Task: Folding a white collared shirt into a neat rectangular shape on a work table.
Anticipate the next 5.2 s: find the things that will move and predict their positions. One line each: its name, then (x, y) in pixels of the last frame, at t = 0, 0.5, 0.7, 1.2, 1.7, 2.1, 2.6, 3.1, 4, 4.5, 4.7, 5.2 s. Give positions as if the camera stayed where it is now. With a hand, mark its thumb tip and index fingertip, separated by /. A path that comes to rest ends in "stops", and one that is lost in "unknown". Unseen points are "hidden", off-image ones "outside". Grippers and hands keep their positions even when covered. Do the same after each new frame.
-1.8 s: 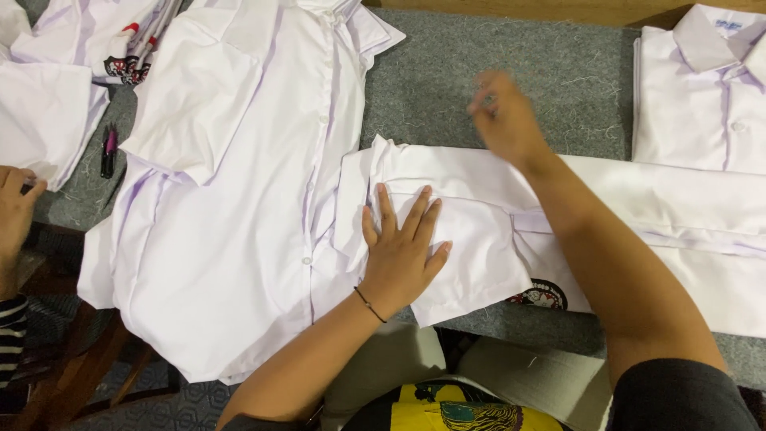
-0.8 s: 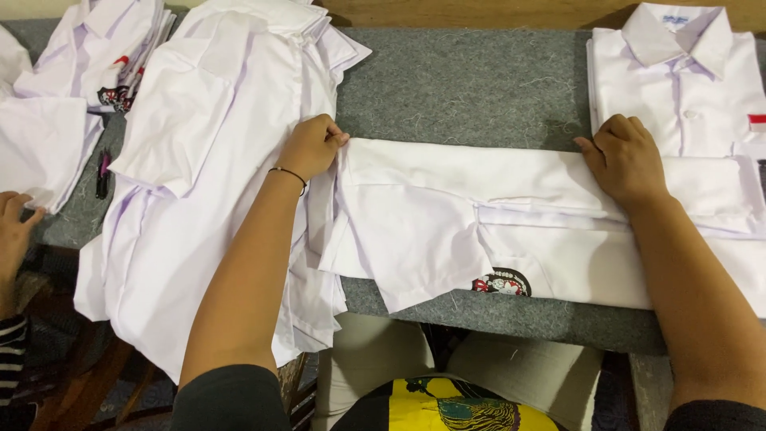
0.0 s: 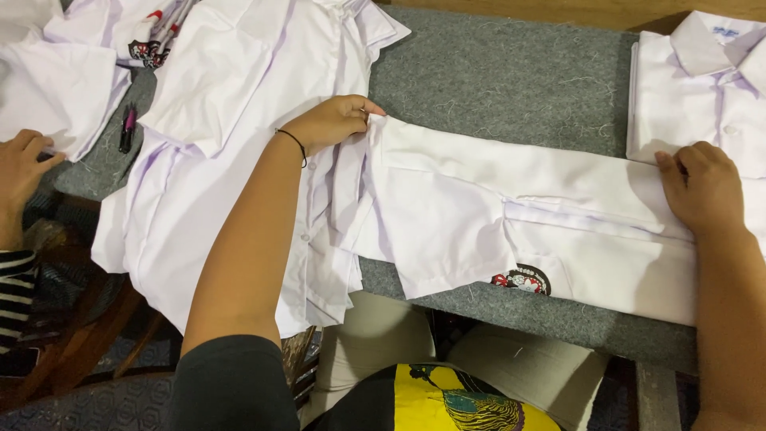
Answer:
white collared shirt with black badge: (563, 223) (567, 222) (565, 221) (563, 222) (561, 222) (558, 219) (558, 224) (582, 218) (553, 220) (569, 221) stops
left hand: (363, 126)/(385, 120) (379, 119)/(393, 115) (375, 129)/(390, 111) (371, 116)/(380, 120) (365, 125)/(388, 111) (361, 116)/(378, 115) (434, 180)/(450, 166) (476, 254)/(481, 211) (464, 249)/(476, 212) (476, 252)/(484, 211) (492, 298)/(514, 240) (425, 283)/(462, 257)
right hand: (662, 155)/(679, 172) outside outside outside outside outside outside (453, 161)/(449, 148) (463, 99)/(461, 88) (517, 156)/(517, 142) (544, 216)/(544, 185) (559, 233)/(552, 216)

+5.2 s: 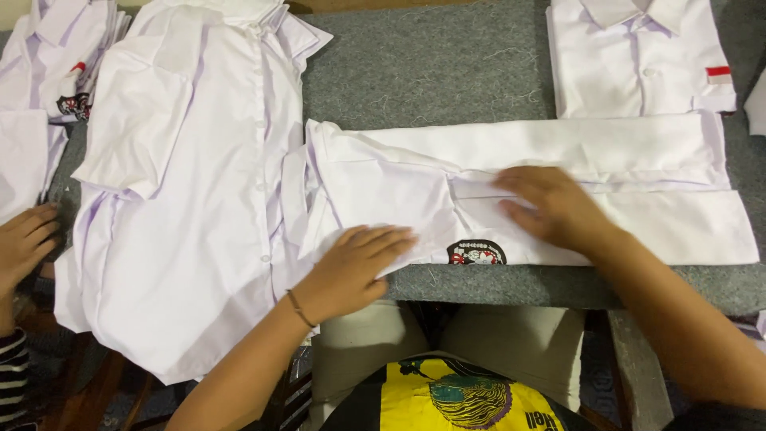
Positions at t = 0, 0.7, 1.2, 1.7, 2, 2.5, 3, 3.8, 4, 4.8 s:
left hand: (383, 277)/(414, 245) (355, 252)/(367, 255) (350, 223)/(349, 216) (350, 194)/(338, 182) (336, 149)/(334, 121) (353, 124)/(333, 129) (341, 130)/(317, 135) (401, 194)/(401, 158) (402, 197)/(403, 157) (423, 210)/(416, 173)
right hand: (502, 203)/(492, 188) (451, 223)/(444, 217) (450, 194)/(462, 203) (453, 189)/(458, 165) (496, 136)/(495, 133) (643, 114)/(659, 128) (661, 101)/(684, 126) (739, 109)/(735, 118) (720, 117)/(735, 119) (413, 227)/(415, 174)

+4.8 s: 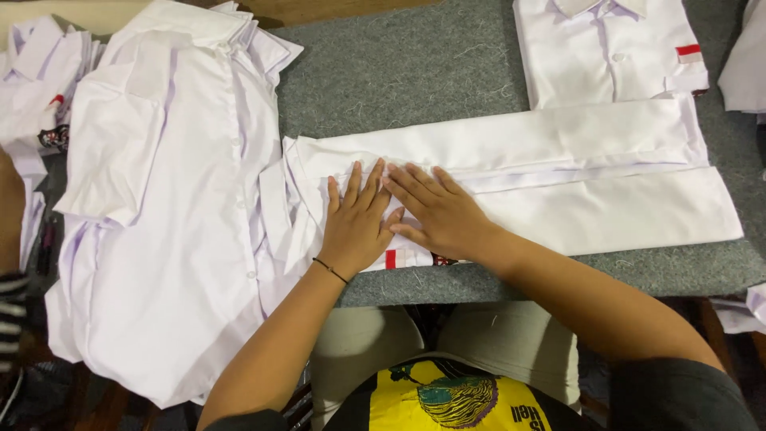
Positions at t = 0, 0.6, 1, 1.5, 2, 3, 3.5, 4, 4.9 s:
white collared shirt with black badge: (500, 189) (504, 188) (506, 183) (522, 185) (510, 175) (514, 174) (510, 174) (509, 174) (519, 178)
left hand: (401, 212)/(391, 176) (405, 215)/(394, 170) (409, 213)/(396, 171) (518, 132)/(520, 98) (506, 106)/(490, 116) (506, 110)/(492, 116) (501, 110)/(491, 116) (511, 114)/(516, 102) (557, 161)/(560, 127)
right hand: (391, 230)/(388, 177) (618, 156)/(642, 116) (587, 135)/(615, 105) (516, 137)/(520, 115) (616, 91)/(647, 111) (687, 85)/(728, 100) (713, 83)/(716, 92) (746, 102)/(748, 86) (733, 130)/(737, 120)

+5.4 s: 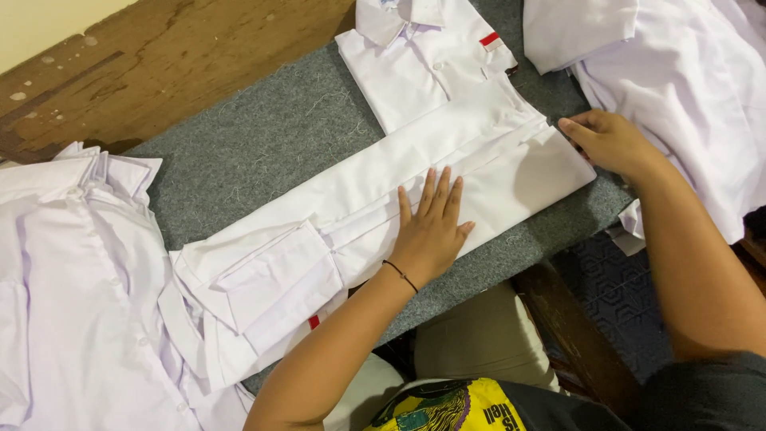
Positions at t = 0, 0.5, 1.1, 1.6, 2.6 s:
white collared shirt with black badge: (389, 210) (389, 210) (361, 234) (334, 245) (329, 244)
left hand: (472, 222)/(458, 180) (482, 223)/(466, 184) (393, 167)/(400, 148) (381, 200)/(370, 190) (356, 162)/(347, 175)
right hand: (560, 120)/(564, 133) (527, 117)/(522, 118) (424, 141)/(421, 129) (401, 196)/(394, 180) (446, 264)/(425, 245)

